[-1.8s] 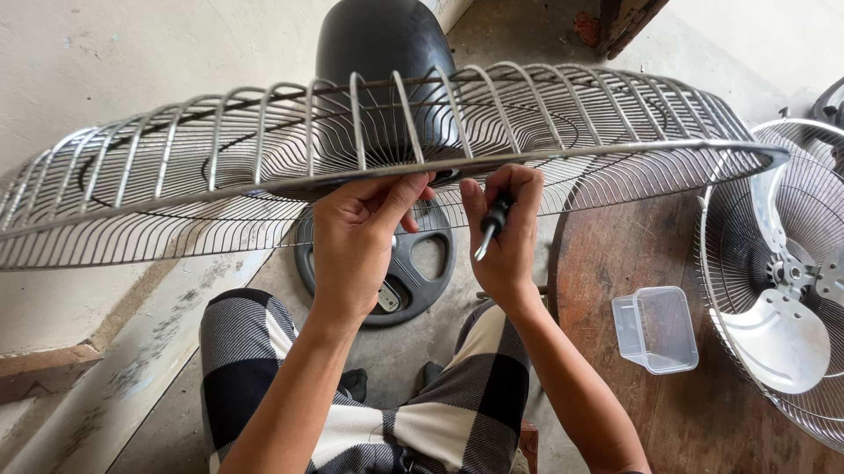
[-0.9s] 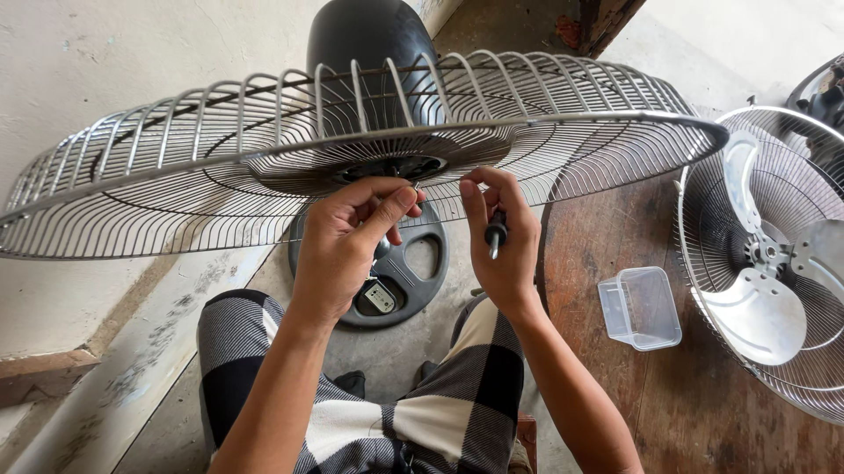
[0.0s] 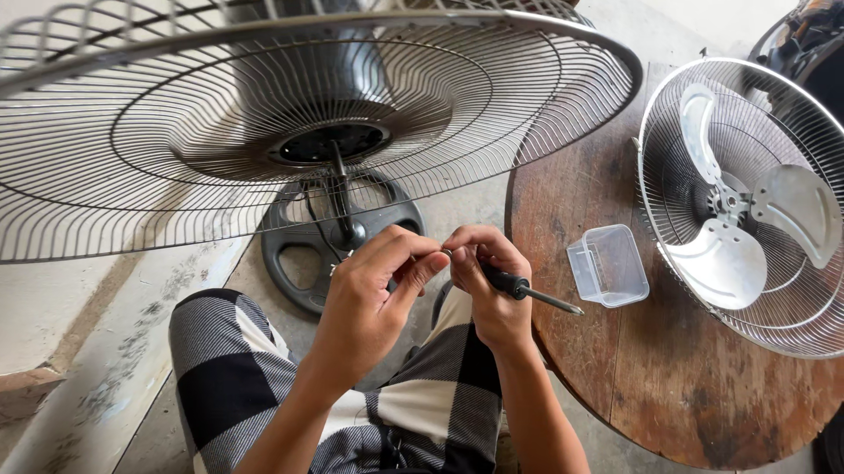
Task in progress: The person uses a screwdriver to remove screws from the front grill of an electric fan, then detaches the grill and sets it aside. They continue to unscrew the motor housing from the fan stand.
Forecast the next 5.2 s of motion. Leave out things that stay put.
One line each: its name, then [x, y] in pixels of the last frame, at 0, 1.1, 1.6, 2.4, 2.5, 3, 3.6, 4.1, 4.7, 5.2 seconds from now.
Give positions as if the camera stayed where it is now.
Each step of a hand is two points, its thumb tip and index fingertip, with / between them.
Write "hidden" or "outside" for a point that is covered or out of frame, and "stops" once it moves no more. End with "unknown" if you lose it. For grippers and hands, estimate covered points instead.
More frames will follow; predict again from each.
black-handled screwdriver: [522, 290] [584, 367] [628, 393] [647, 386] [643, 378] [636, 361] [638, 368] [578, 359] [459, 335] [390, 296]
small metal screw: [446, 250] [509, 319] [548, 317] [610, 318] [613, 314] [614, 309] [598, 286] [598, 286] [598, 286] hidden
left hand: [446, 264]/[439, 257] [497, 318]/[508, 307] [552, 320]/[552, 310] [607, 307]/[607, 300] [605, 308]/[605, 300] [603, 305]/[604, 296] [587, 312]/[586, 308] [549, 345]/[547, 328] [408, 307]/[416, 303] [288, 269]/[289, 263]
right hand: [456, 250]/[453, 245] [515, 318]/[505, 311] [551, 330]/[560, 308] [615, 326]/[634, 311] [617, 322]/[635, 306] [619, 316]/[634, 298] [627, 328]/[644, 312] [573, 350]/[594, 326] [455, 352]/[468, 331] [390, 317]/[396, 298]

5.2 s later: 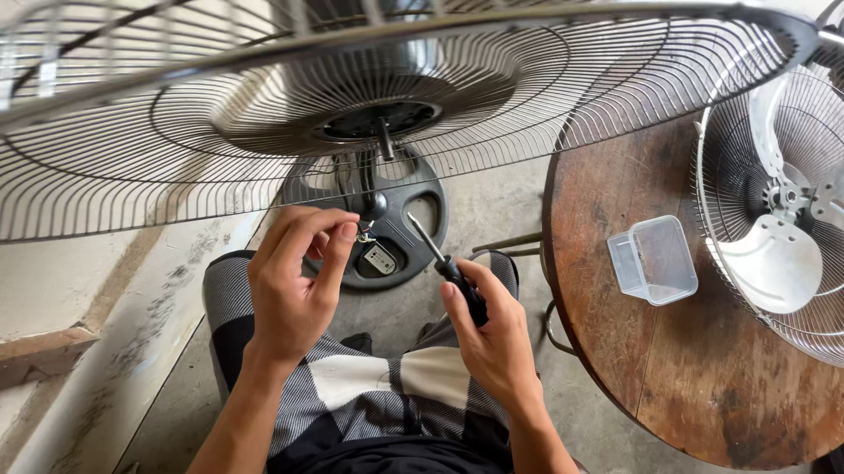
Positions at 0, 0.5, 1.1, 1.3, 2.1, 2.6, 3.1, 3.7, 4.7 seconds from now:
black-handled screwdriver: [444, 265] [408, 215] [397, 194] stops
rear wire fan grill: [376, 112] [388, 99] [390, 98] [387, 94] [387, 92] [389, 94] stops
left hand: [351, 228]/[351, 223] [343, 185]/[339, 145] [330, 153]/[333, 119] [336, 154]/[326, 105] [339, 154]/[327, 108] [334, 153]/[337, 113] [327, 157]/[331, 120] [363, 170]/[364, 175] [394, 197]/[395, 189]
right hand: [445, 286]/[449, 267] [406, 234]/[401, 219] [396, 211]/[388, 200] [395, 211]/[386, 200] [398, 209]/[375, 205] [391, 214]/[380, 199] [387, 212]/[386, 194] [403, 220]/[382, 203] [395, 224]/[391, 199]

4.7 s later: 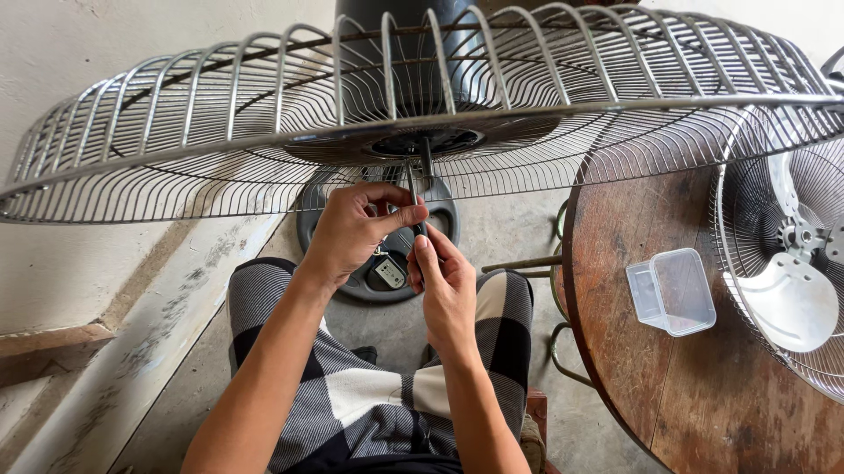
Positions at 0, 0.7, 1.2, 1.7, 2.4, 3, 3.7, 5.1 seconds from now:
rear wire fan grill: [422, 128] [422, 128] [422, 128] [415, 114] [410, 111] [414, 111] [417, 129] [417, 129]
left hand: [423, 216]/[422, 209] [418, 211]/[420, 204] [395, 185]/[381, 184] [388, 113]/[453, 106] [333, 94]/[428, 101] [354, 104]/[437, 93] [396, 167]/[414, 135] [401, 170]/[407, 167]
right hand: [421, 242]/[415, 217] [429, 242]/[409, 228] [428, 243]/[409, 227] [428, 245]/[414, 228] [428, 244]/[415, 229] [428, 242]/[415, 227] [415, 247]/[404, 229] [408, 254]/[417, 229]

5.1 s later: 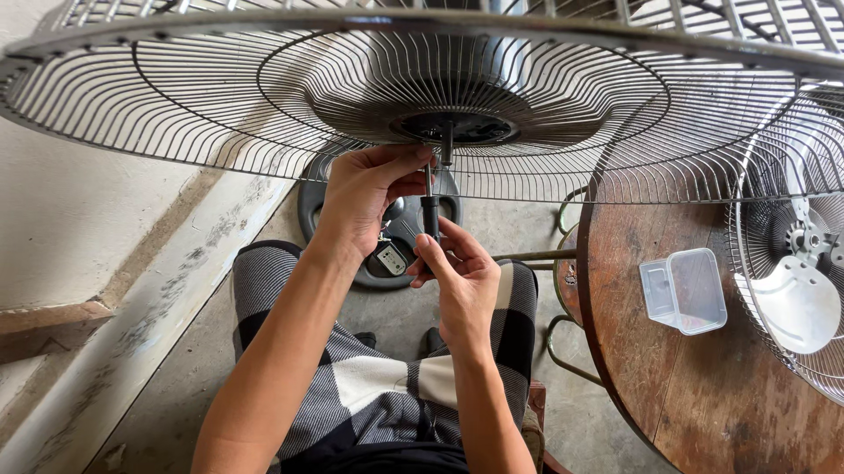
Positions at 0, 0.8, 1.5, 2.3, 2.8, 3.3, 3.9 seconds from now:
left hand: [420, 154]/[426, 151] [416, 153]/[423, 149] [422, 158]/[424, 152] [414, 145]/[424, 151] [422, 172]/[426, 169] [431, 183]/[434, 176] [394, 145]/[419, 148]
right hand: [423, 241]/[431, 216] [437, 244]/[420, 230] [432, 249]/[428, 232] [441, 250]/[424, 233] [438, 249]/[425, 233] [436, 250]/[427, 233] [440, 247]/[421, 235]

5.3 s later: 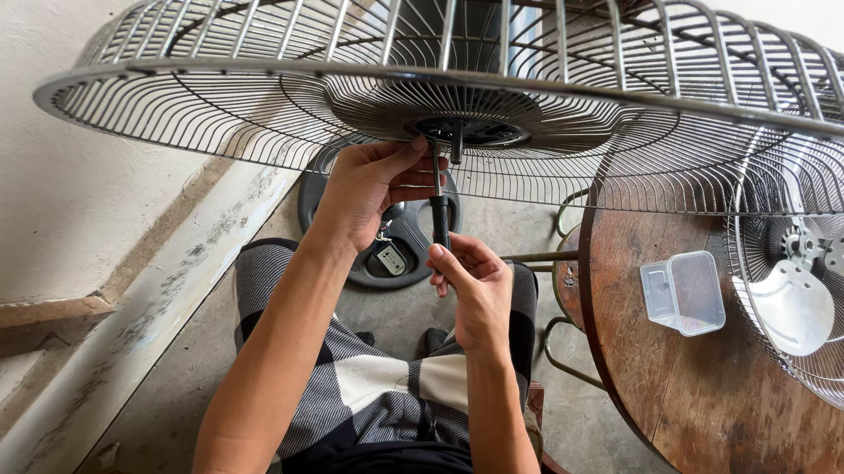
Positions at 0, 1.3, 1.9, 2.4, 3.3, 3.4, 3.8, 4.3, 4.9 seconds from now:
left hand: [418, 142]/[434, 149] [418, 144]/[432, 151] [430, 157]/[436, 156] [441, 205]/[443, 181] [410, 147]/[430, 148] [413, 148]/[432, 151] [417, 151]/[429, 150] [415, 155]/[422, 153] [412, 156]/[422, 154]
right hand: [436, 251]/[437, 238] [445, 250]/[424, 235] [429, 255]/[430, 232] [424, 257]/[428, 234] [431, 253]/[418, 234] [431, 253]/[419, 234] [426, 256]/[422, 239] [425, 260]/[426, 242] [445, 259]/[431, 244]

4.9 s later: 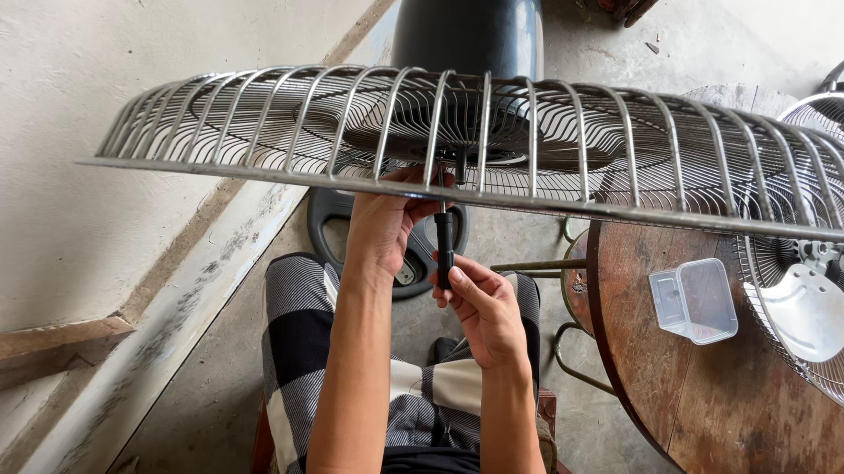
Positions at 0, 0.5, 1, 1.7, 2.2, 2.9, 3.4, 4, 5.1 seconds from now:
left hand: [422, 173]/[431, 171] [423, 173]/[432, 169] [427, 173]/[436, 172] [431, 173]/[436, 170] [418, 169]/[429, 167] [427, 169]/[435, 173] [443, 189]/[445, 188] [439, 187]/[446, 185] [443, 206]/[449, 196]
right hand: [456, 272]/[441, 257] [447, 275]/[439, 257] [436, 273]/[434, 256] [451, 265]/[426, 257] [454, 266]/[434, 255] [446, 268]/[436, 253] [444, 271]/[446, 255] stops

